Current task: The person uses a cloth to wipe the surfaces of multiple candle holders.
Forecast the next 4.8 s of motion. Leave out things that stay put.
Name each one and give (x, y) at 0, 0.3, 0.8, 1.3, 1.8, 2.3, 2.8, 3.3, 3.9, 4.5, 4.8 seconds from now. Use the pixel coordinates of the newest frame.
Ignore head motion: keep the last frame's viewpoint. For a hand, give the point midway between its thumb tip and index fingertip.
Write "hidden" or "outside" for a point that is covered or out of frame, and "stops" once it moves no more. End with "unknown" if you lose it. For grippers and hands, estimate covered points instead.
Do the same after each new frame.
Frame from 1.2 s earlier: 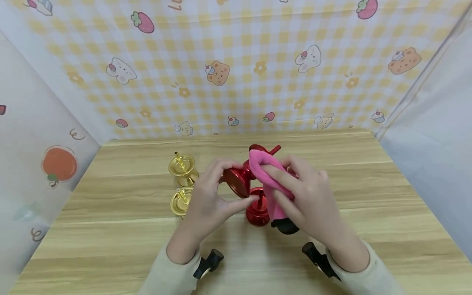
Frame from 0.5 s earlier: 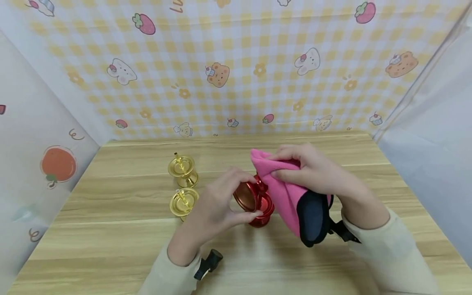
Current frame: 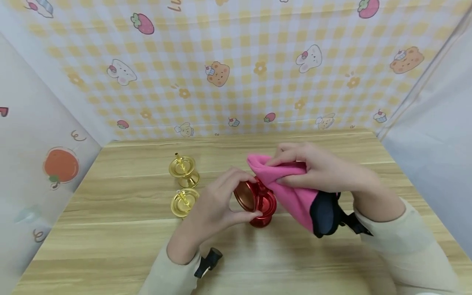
red metal candle holder: (260, 189) (264, 190) (270, 202) (275, 207) (268, 196) (262, 183) (275, 204) (276, 203) (274, 202) (273, 200) (271, 194)
pink cloth with black trim: (296, 195) (297, 171) (276, 161) (284, 175) (287, 209) (282, 207) (281, 187) (282, 175) (280, 176) (282, 180) (281, 168)
left hand: (256, 199) (255, 200) (255, 211) (258, 220) (251, 212) (247, 203) (255, 218) (259, 214) (256, 213) (255, 210) (254, 202)
right hand: (269, 179) (279, 170) (274, 177) (279, 183) (276, 191) (270, 179) (271, 180) (273, 177) (267, 177) (269, 177) (269, 167)

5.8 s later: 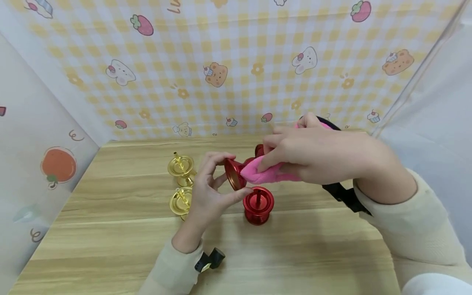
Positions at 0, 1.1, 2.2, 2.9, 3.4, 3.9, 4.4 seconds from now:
red metal candle holder: (246, 167) (240, 157) (243, 155) (243, 162) (250, 162) (246, 156) (245, 153)
pink cloth with black trim: (280, 166) (268, 189) (275, 182) (278, 190) (282, 187) (292, 175) (317, 170)
left hand: (242, 175) (225, 165) (237, 163) (244, 164) (252, 166) (248, 159) (247, 155)
right hand: (265, 185) (256, 180) (268, 162) (263, 169) (265, 167) (277, 170) (308, 161)

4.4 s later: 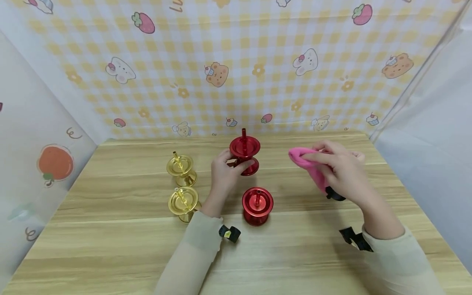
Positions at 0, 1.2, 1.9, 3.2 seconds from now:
pink cloth with black trim: (317, 171) (349, 189) (347, 189) (353, 193)
left hand: (247, 155) (246, 159) (244, 161) (231, 158)
right hand: (308, 162) (337, 174) (329, 184) (323, 196)

